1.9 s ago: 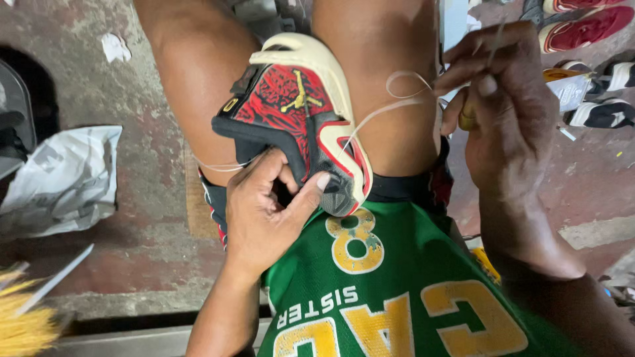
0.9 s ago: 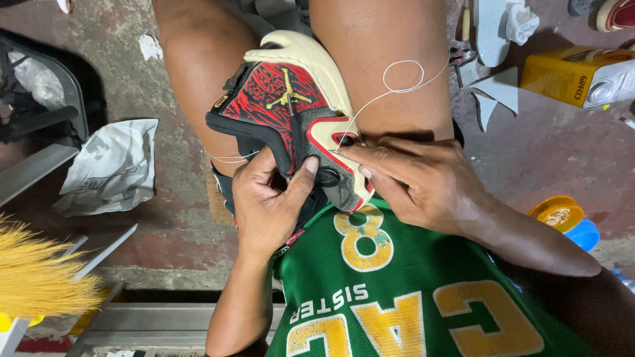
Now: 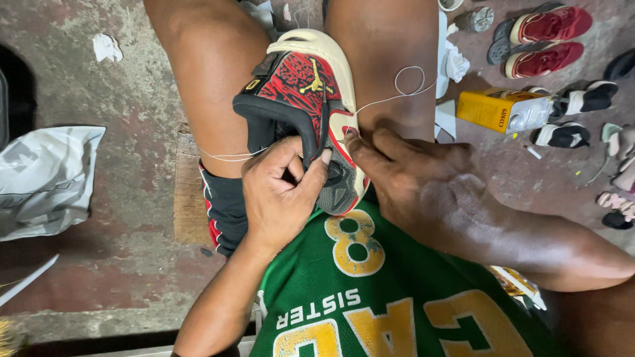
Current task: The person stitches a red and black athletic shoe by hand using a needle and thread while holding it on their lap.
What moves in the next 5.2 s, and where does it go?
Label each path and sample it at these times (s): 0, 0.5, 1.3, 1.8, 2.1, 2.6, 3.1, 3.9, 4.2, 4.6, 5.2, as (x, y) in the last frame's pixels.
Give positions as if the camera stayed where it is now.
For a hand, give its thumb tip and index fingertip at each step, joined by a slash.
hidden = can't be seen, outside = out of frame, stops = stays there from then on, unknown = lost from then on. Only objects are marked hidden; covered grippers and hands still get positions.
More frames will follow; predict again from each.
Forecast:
red and black athletic shoe: (306, 119) (306, 118) (304, 125) (303, 127) (302, 124) (331, 140) (327, 150) (319, 130) (312, 125) (306, 123) (311, 120)
wooden-handled stitching awl: hidden hidden hidden hidden hidden (418, 157) (406, 156) (401, 150) hidden hidden hidden
white thread: (379, 101) (379, 101) (379, 101) (379, 101) (379, 101) (283, 184) (385, 105) stops
left hand: (324, 154)/(315, 155) (315, 155)/(313, 140) (313, 147)/(310, 149) (313, 147)/(310, 152) (312, 150)/(308, 148) (188, 202)/(164, 183) (325, 174)/(317, 174) (322, 167)/(323, 153) (316, 167)/(309, 166) (308, 171)/(301, 172) (307, 173)/(301, 171)
right hand: (381, 173)/(354, 139) (359, 173)/(348, 155) (353, 159)/(360, 154) (350, 152)/(346, 136) (349, 153)/(348, 145) (395, 159)/(387, 151) (382, 154)/(375, 148) (382, 155)/(372, 150) (379, 155)/(367, 146) (387, 159)/(365, 145) (395, 158)/(370, 142)

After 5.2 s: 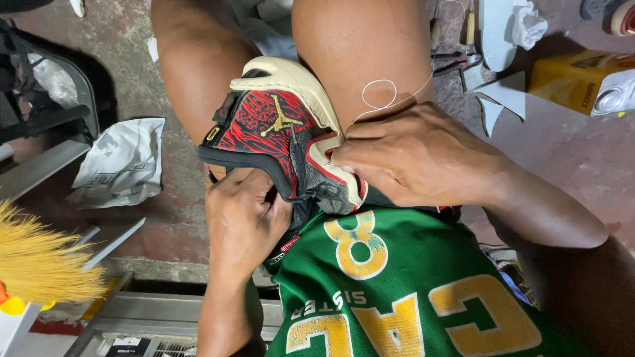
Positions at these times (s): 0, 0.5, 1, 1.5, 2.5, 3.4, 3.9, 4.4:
red and black athletic shoe: (286, 137) (284, 138) (346, 167) (385, 139) (299, 157) (300, 153) (326, 133) (310, 146)
white thread: (365, 112) (365, 112) (209, 234) (206, 245) (238, 201) (228, 193) (231, 190) (233, 185)
left hand: (284, 188)/(275, 188) (289, 187)/(280, 186) (257, 276)/(235, 276) (241, 299)/(203, 313) (310, 229)/(300, 226) (290, 223)/(275, 214) (285, 224)/(282, 224) (305, 223)/(298, 191)
right hand: (367, 175)/(341, 159) (357, 187)/(339, 165) (407, 184)/(390, 171) (454, 105)/(435, 108) (389, 161)/(362, 166) (397, 153)/(356, 166) (414, 144)/(369, 159) (407, 143)/(373, 153)

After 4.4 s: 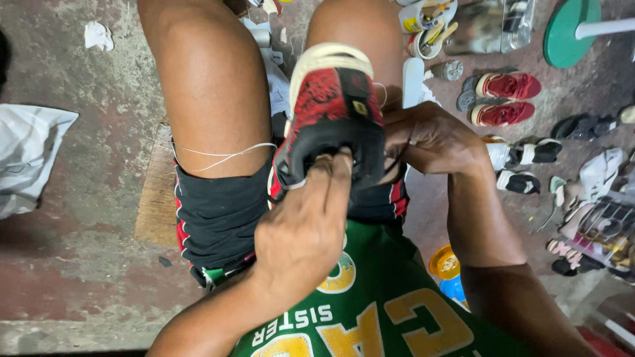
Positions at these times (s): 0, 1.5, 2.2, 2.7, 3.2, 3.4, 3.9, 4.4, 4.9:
white thread: (258, 146) (262, 143) (255, 141) (259, 134) (263, 135) (265, 134) (259, 136) (255, 140) (256, 140)
left hand: (332, 189)/(339, 152) (334, 175)/(329, 142) (328, 166)/(336, 136) (328, 170)/(330, 135) (328, 185)/(337, 161) (340, 173)/(337, 157) (335, 166)/(329, 161) (344, 166)/(337, 165) (343, 170)/(337, 166)
right hand: (395, 146)/(373, 147) (367, 151)/(387, 112) (366, 153)/(385, 116) (366, 162)/(383, 115) (369, 164)/(383, 117) (371, 166)/(385, 118) (370, 169)/(384, 121) (376, 169)/(381, 159) (378, 168)/(378, 160)

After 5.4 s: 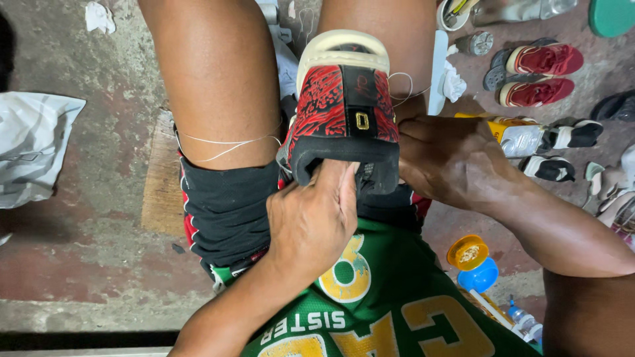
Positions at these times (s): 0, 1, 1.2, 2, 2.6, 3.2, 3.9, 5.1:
red and black athletic shoe: (341, 117) (343, 115) (349, 114) (344, 113) (345, 113) (343, 110) (327, 114) (325, 113)
wooden-handled stitching awl: hidden hidden hidden hidden hidden hidden (425, 181) (405, 158)
white thread: (258, 139) (259, 141) (260, 140) (263, 143) (263, 140) (259, 143) (255, 145) (239, 154)
left hand: (355, 169)/(350, 154) (353, 169)/(346, 161) (356, 170)/(350, 159) (356, 166)/(351, 151) (356, 171)/(350, 152) (354, 165)/(346, 157) (342, 164)/(343, 149) (348, 176)/(350, 160)
right hand: (406, 161)/(408, 156) (403, 156)/(403, 154) (396, 151)/(407, 151) (410, 155)/(412, 147) (412, 166)/(400, 155) (413, 151)/(417, 142) (407, 168)/(384, 175) (412, 172)/(398, 156)

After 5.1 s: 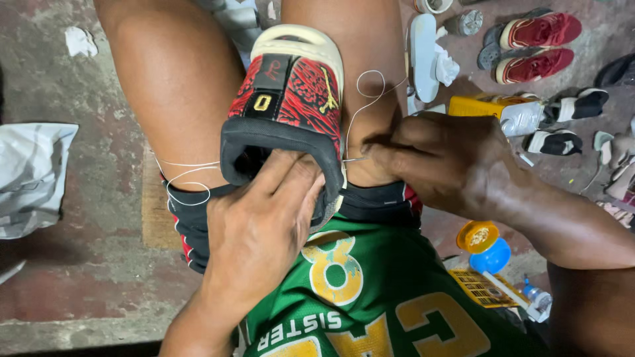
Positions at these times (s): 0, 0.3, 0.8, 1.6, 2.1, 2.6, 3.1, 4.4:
wooden-handled stitching awl: (382, 155) (389, 153) (378, 157) (359, 163) (350, 159) (356, 156) (363, 153) (352, 156)
white thread: (203, 171) (203, 162) (203, 165) (300, 160) (311, 172) (319, 169) (349, 151) (338, 152)
left hand: (320, 180)/(318, 165) (324, 177)/(325, 158) (327, 174)/(318, 160) (292, 177)/(295, 156) (305, 168)/(304, 156) (311, 168)/(308, 160) (316, 169)/(310, 164) (315, 144)/(287, 172)
right hand: (391, 168)/(374, 153) (394, 165)/(361, 152) (361, 160)/(357, 154) (375, 157)/(352, 153) (368, 154)/(356, 153) (350, 168)/(362, 163) (353, 160)/(393, 148) (381, 175)/(353, 146)

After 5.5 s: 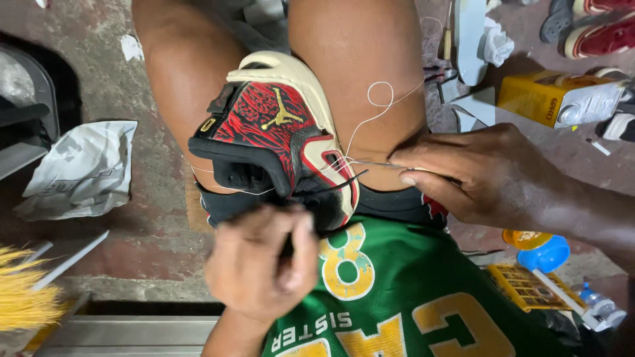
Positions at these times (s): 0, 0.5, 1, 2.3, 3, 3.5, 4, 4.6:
wooden-handled stitching awl: (402, 168) (401, 166) (402, 165) (384, 160) (398, 167) (405, 171) (393, 176) (361, 170)
white thread: (342, 162) (342, 159) (342, 158) (345, 169) (377, 149) (355, 148) (343, 152) (248, 185)
left hand: (302, 207)/(285, 206) (334, 183)/(325, 162) (341, 179)/(326, 169) (317, 224)/(309, 197) (371, 209)/(315, 156) (374, 205)/(315, 150) (285, 187)/(281, 171) (152, 186)/(149, 219)
right hand: (413, 178)/(402, 158) (401, 179)/(389, 158) (403, 176)/(388, 155) (367, 178)/(371, 163) (439, 97)/(451, 96) (429, 167)/(420, 145) (361, 213)/(362, 147) (323, 187)/(332, 132)

